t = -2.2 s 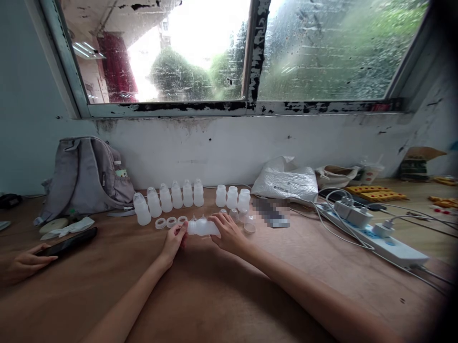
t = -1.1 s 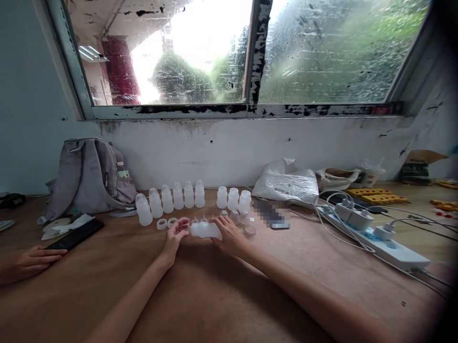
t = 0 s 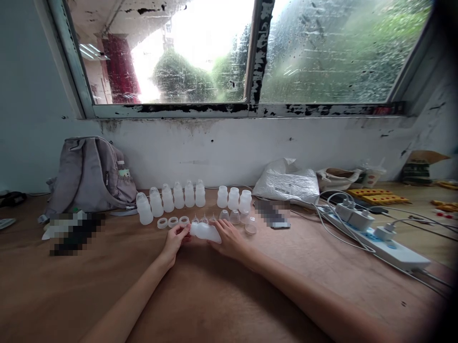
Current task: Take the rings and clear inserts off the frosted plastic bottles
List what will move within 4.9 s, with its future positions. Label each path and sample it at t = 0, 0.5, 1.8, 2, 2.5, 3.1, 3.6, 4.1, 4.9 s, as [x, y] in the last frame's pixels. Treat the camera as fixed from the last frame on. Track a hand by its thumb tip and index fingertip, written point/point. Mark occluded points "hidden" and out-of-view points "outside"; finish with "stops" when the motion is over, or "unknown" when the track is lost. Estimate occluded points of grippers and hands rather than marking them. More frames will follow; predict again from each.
frosted plastic baby bottle: [209, 232] [207, 236] [205, 237] [204, 239] [202, 238] [207, 240] [212, 244] stops
white screw ring with teat: [195, 230] [194, 231] [193, 222] [195, 221] [198, 223] [206, 226] [211, 229] stops
clear dome cap: [250, 227] [250, 227] [250, 227] [250, 227] [250, 227] [242, 218] [212, 214] [212, 221] [211, 223]
left hand: [191, 225]/[191, 229] [190, 226]/[191, 230] [194, 228]/[194, 219] [199, 231]/[194, 218] [202, 237]/[198, 222] [209, 248]/[205, 230] [213, 252]/[211, 235] stops
right hand: [210, 241]/[208, 225] [207, 245]/[207, 230] [208, 233]/[203, 236] [207, 233]/[202, 242] [247, 214]/[246, 211] [245, 226]/[240, 221] [219, 213]/[214, 205] [215, 220]/[209, 213] [213, 224]/[211, 220]

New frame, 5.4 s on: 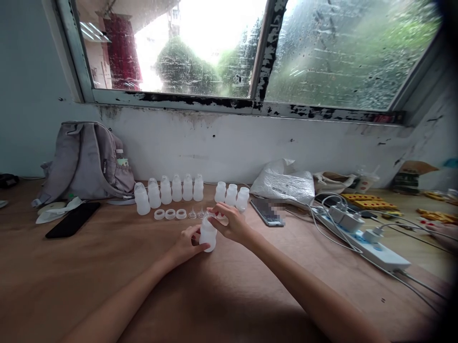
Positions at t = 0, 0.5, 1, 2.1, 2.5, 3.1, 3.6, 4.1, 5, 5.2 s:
frosted plastic baby bottle: [208, 237] [208, 236] [212, 189] stops
white screw ring with teat: [208, 224] [209, 223] [216, 180] [210, 181] stops
clear dome cap: [209, 218] [210, 217] [218, 176] [211, 177] stops
white screw ring: [181, 214] [181, 214] [181, 214] [183, 219] [193, 221] [206, 232] [206, 238] [206, 239] [209, 234] [210, 235]
clear silicone teat: [210, 215] [210, 215] [210, 215] [210, 215] [209, 218] [210, 231] [206, 238] [206, 239] [209, 233] [209, 234]
left hand: [209, 246]/[207, 229] [208, 245]/[206, 238] [193, 230]/[194, 218] [186, 224]/[184, 220] [194, 228]/[194, 227] [208, 238]/[210, 226] [210, 245]/[209, 234] [208, 239]/[208, 234] stops
right hand: [211, 218]/[208, 215] [209, 221]/[210, 215] [217, 176]/[218, 172] [209, 199]/[209, 197] [210, 219]/[211, 216] [216, 232]/[210, 230] [216, 237]/[208, 236] [215, 236]/[209, 236] [214, 237]/[214, 235] [214, 237]/[214, 235]

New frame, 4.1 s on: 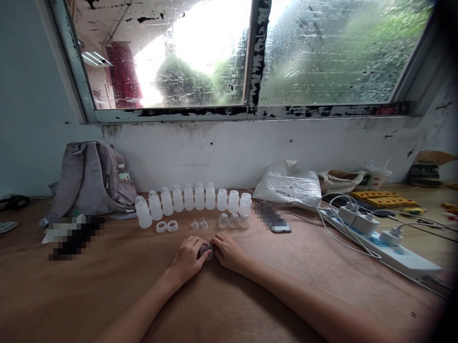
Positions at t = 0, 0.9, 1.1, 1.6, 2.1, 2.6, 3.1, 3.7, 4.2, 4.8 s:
white screw ring: [206, 252] [209, 247] [210, 247] [211, 248] [214, 245] [211, 249] [196, 236] [192, 233] [197, 231] [198, 236]
clear silicone teat: [208, 251] [209, 245] [209, 246] [210, 247] [212, 244] [207, 247] [192, 236] [188, 233] [193, 232] [194, 236]
frosted plastic baby bottle: [222, 200] [222, 200] [222, 200] [222, 200] [222, 200] [222, 200] [221, 200] [220, 192] [218, 237] [213, 237]
left hand: [209, 251]/[209, 246] [207, 249]/[209, 247] [208, 253]/[209, 250] [205, 256]/[206, 253] [209, 249]/[209, 248] [208, 245]/[209, 246] [192, 232]/[196, 237] [188, 230]/[192, 237] [193, 232]/[194, 230] [193, 232]/[195, 235]
right hand: [216, 248]/[210, 248] [216, 248]/[215, 246] [216, 249]/[215, 246] [214, 250]/[213, 247] [215, 242]/[216, 240] [211, 246]/[211, 242] [224, 207]/[221, 197] [222, 192]/[223, 191] [212, 233]/[215, 218] [210, 245]/[208, 228]

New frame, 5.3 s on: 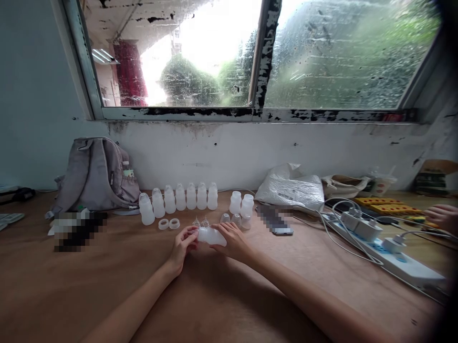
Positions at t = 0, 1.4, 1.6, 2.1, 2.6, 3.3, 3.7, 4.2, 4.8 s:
white screw ring: [201, 234] [201, 235] [201, 236] [202, 235] [202, 237] [202, 238] [202, 236] [192, 228] [198, 228]
clear silicone teat: [197, 233] [197, 234] [197, 235] [197, 233] [197, 235] [197, 234] [197, 232] [189, 220] [198, 221]
frosted plastic baby bottle: [214, 237] [214, 238] [214, 240] [214, 239] [217, 247] [219, 252] [218, 252] [199, 243] [197, 241]
left hand: [197, 233]/[199, 230] [200, 236]/[200, 230] [198, 232]/[198, 231] [199, 233]/[199, 229] [198, 232]/[201, 233] [201, 234]/[207, 234] [200, 232]/[205, 229] [200, 234]/[197, 226] [207, 247]/[199, 227]
right hand: [212, 246]/[210, 228] [212, 247]/[210, 229] [211, 247]/[210, 230] [211, 248]/[210, 230] [209, 244]/[208, 238] [214, 235]/[206, 247] [214, 233]/[203, 245] [217, 232]/[214, 223] [225, 226]/[223, 214]

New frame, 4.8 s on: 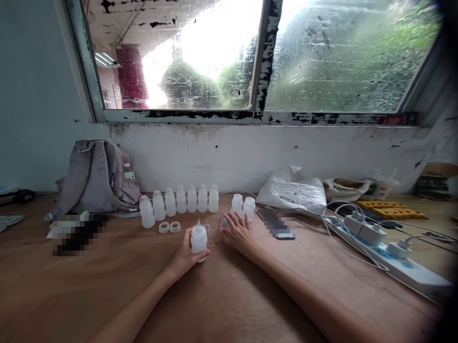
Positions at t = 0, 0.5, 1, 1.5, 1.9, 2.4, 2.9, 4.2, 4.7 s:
white screw ring: [199, 232] [205, 225] [215, 225] [214, 229] [213, 230] [214, 232] [214, 235] [217, 228] [227, 194]
clear silicone teat: [199, 225] [208, 218] [219, 220] [218, 224] [217, 225] [218, 228] [218, 230] [220, 222] hidden
frosted plastic baby bottle: [199, 246] [201, 242] [204, 244] [203, 245] [202, 246] [203, 249] [202, 252] [206, 243] [225, 203]
clear dome cap: [225, 224] [223, 215] [219, 220] [217, 224] [217, 225] [218, 228] [218, 230] [220, 222] [228, 189]
left hand: [208, 251]/[200, 231] [208, 246]/[205, 240] [208, 246]/[207, 237] [207, 246]/[207, 238] [207, 245]/[207, 238] [208, 247]/[206, 243] [208, 250]/[205, 247] [208, 243]/[203, 230] [193, 230]/[191, 222]
right hand: [226, 230]/[224, 218] [230, 213]/[227, 207] [224, 219]/[220, 209] [222, 220]/[219, 217] [222, 222]/[219, 219] [221, 226]/[220, 224] [221, 228]/[220, 228] [223, 221]/[221, 218] [225, 191]/[226, 185]

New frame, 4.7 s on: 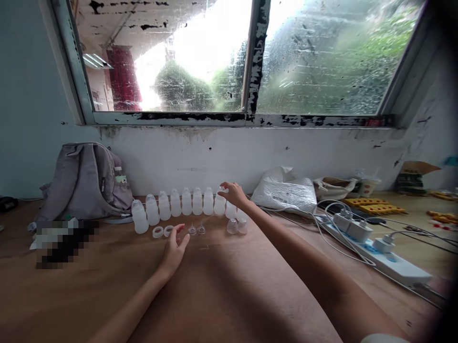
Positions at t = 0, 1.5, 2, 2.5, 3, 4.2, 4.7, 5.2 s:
white screw ring: [169, 231] [180, 231] [199, 243] [201, 246] [201, 246] [209, 239] stops
clear silicone teat: [201, 230] [202, 234] [210, 238] stops
left hand: [188, 234]/[185, 226] [183, 234]/[182, 225] [204, 247]/[203, 234] [205, 254]/[203, 238] [202, 245]/[203, 241] [208, 241]/[208, 239] [211, 244]/[210, 241] [207, 235]/[206, 233]
right hand: [219, 193]/[220, 187] [201, 238]/[202, 234] [215, 239]/[208, 234] [215, 239]/[207, 237] [214, 241]/[208, 238] [213, 239]/[214, 237] stops

